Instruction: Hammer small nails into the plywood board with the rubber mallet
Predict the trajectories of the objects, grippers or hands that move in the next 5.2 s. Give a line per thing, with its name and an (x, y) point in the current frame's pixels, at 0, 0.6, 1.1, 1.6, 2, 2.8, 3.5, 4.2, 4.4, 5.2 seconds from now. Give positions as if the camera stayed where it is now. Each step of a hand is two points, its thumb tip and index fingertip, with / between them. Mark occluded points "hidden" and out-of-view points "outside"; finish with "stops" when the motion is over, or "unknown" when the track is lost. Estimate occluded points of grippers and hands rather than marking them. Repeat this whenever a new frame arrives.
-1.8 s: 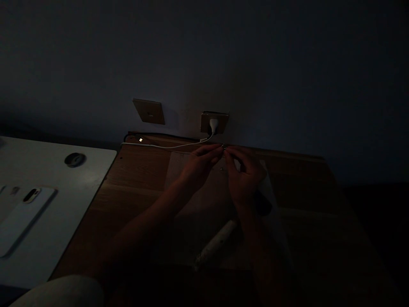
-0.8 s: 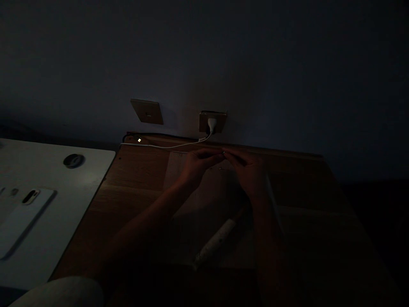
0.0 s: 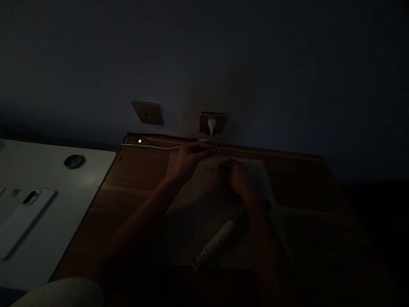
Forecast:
small nail: (221, 168) (228, 153) (223, 150) hidden hidden hidden hidden hidden hidden hidden
small nail: (208, 168) (208, 168) (208, 168) (208, 168) (208, 168) (205, 166) (205, 166) (223, 148) hidden hidden
left hand: (217, 151)/(212, 149) (219, 152)/(215, 151) (222, 153)/(219, 151) (222, 153)/(218, 150) (223, 153)/(219, 151) (214, 149)/(210, 146) (214, 149)/(211, 146) (225, 156)/(218, 152) (227, 156)/(214, 149) (221, 155)/(217, 152)
right hand: (219, 167)/(216, 169) (231, 152)/(232, 151) (226, 150)/(223, 151) (223, 150)/(224, 153) (223, 150)/(224, 154) (206, 168)/(200, 167) (207, 170)/(197, 166) (226, 150)/(225, 150) (226, 152)/(223, 151) (220, 156)/(217, 150)

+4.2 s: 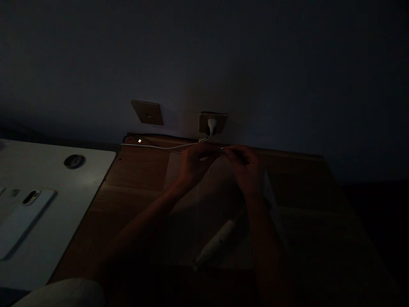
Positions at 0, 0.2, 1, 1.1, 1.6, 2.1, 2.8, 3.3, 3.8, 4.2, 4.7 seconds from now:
bunch of small nails: (222, 148) (221, 150) (220, 154) (220, 154) (222, 154) (220, 155) (219, 156) (214, 165) (204, 187) hidden hidden
left hand: (225, 156)/(218, 152) (227, 155)/(214, 149) (221, 155)/(217, 152) (222, 155)/(219, 152) (219, 157)/(222, 151) (221, 155)/(221, 152) (223, 157)/(224, 155) (210, 167)/(205, 163) (203, 189)/(203, 189) (209, 188)/(210, 195) (208, 189)/(210, 195)
right hand: (226, 150)/(225, 150) (226, 152)/(223, 151) (220, 156)/(217, 150) (220, 155)/(217, 150) (221, 155)/(220, 150) (220, 156)/(219, 149) (221, 156)/(221, 150) (219, 165)/(214, 158) (251, 208)/(246, 203) (272, 237)/(265, 233) (271, 238)/(263, 233)

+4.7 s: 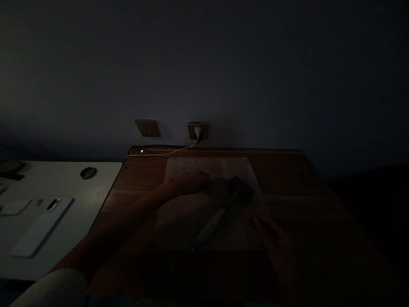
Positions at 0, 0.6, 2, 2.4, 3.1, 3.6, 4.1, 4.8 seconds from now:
bunch of small nails: hidden hidden (202, 176) (204, 175) (204, 177) (205, 179) (206, 185) (206, 185)
left hand: (201, 186)/(203, 191) (195, 191)/(203, 179) (193, 182)/(194, 183) (198, 181)/(202, 184) (199, 182)/(208, 175) (196, 183)/(204, 175) (149, 224)/(156, 212) (160, 226)/(165, 210)
right hand: (254, 218)/(251, 218) (257, 220)/(253, 221) (207, 176)/(204, 178) (211, 178)/(203, 175) (214, 185)/(205, 174) (215, 185)/(207, 173) (237, 226)/(238, 214) (245, 201)/(252, 194)

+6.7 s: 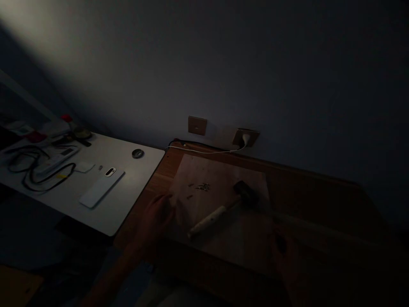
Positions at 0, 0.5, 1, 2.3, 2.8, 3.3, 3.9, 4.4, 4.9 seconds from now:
rubber mallet with white-wrapped handle: (225, 209) (225, 209) (225, 209) (269, 238) (268, 238) (267, 239) (267, 239) (253, 221) (239, 202)
plywood board: (220, 208) (249, 220) (243, 216) stops
left hand: (172, 209)/(174, 197) (196, 218)/(202, 210) (195, 201)/(200, 196) (210, 185)/(214, 184) (214, 175)/(217, 175) (215, 175)/(217, 177) (216, 175)/(218, 177) (216, 176)/(221, 169) (215, 177)/(221, 166)
right hand: (272, 229)/(271, 228) (307, 243)/(309, 249) (307, 239)/(304, 243) (267, 223)/(263, 226) unknown

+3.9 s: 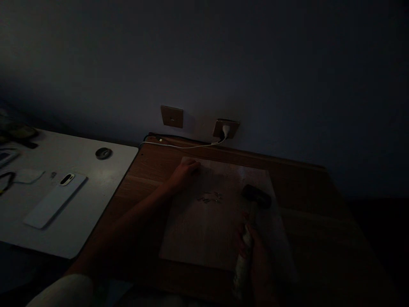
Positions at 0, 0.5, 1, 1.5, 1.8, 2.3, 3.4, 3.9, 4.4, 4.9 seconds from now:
rubber mallet with white-wrapped handle: (248, 231) (233, 214) (217, 197) (218, 198) (238, 202) (247, 211) (246, 211) (244, 210) (225, 200) (224, 201)
left hand: (196, 172)/(199, 174) (197, 173)/(202, 165) (196, 173)/(202, 161) (197, 173)/(201, 164) (197, 176)/(202, 167) (206, 192)/(203, 191) (204, 174)/(205, 175) (203, 173)/(212, 168) (204, 173)/(211, 161) (202, 174)/(210, 159)
right hand: (243, 219)/(238, 215) (222, 209)/(228, 198) (209, 196)/(213, 184) (210, 197)/(212, 185) (229, 200)/(233, 188) (237, 204)/(242, 195) (236, 205)/(241, 197) (233, 203)/(238, 193) (218, 196)/(219, 183) (217, 198)/(220, 184)

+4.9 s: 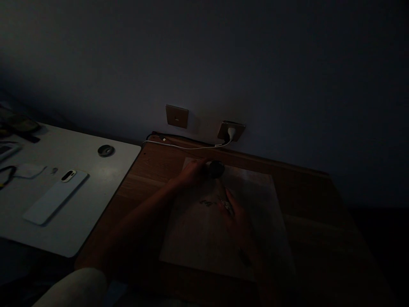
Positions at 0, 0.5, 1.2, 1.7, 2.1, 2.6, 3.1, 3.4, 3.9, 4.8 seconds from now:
rubber mallet with white-wrapped handle: (228, 206) (229, 206) (251, 217) (252, 219) (250, 219) (248, 218) (244, 215) (241, 211) (234, 207) (251, 220)
left hand: (205, 175)/(214, 161) (204, 175)/(214, 161) (219, 199)/(220, 200) (213, 174)/(218, 175) (212, 176)/(218, 175) (213, 176)/(218, 176) (214, 176)/(219, 176) (212, 176)/(219, 169) (212, 176)/(219, 168) (222, 187)/(220, 185)
right hand: (220, 201)/(222, 187) (221, 201)/(224, 188) (244, 211)/(249, 202) (246, 213)/(249, 204) (244, 213)/(248, 205) (241, 213)/(245, 204) (236, 210)/(239, 200) (233, 205)/(238, 196) (227, 202)/(231, 191) (244, 215)/(249, 205)

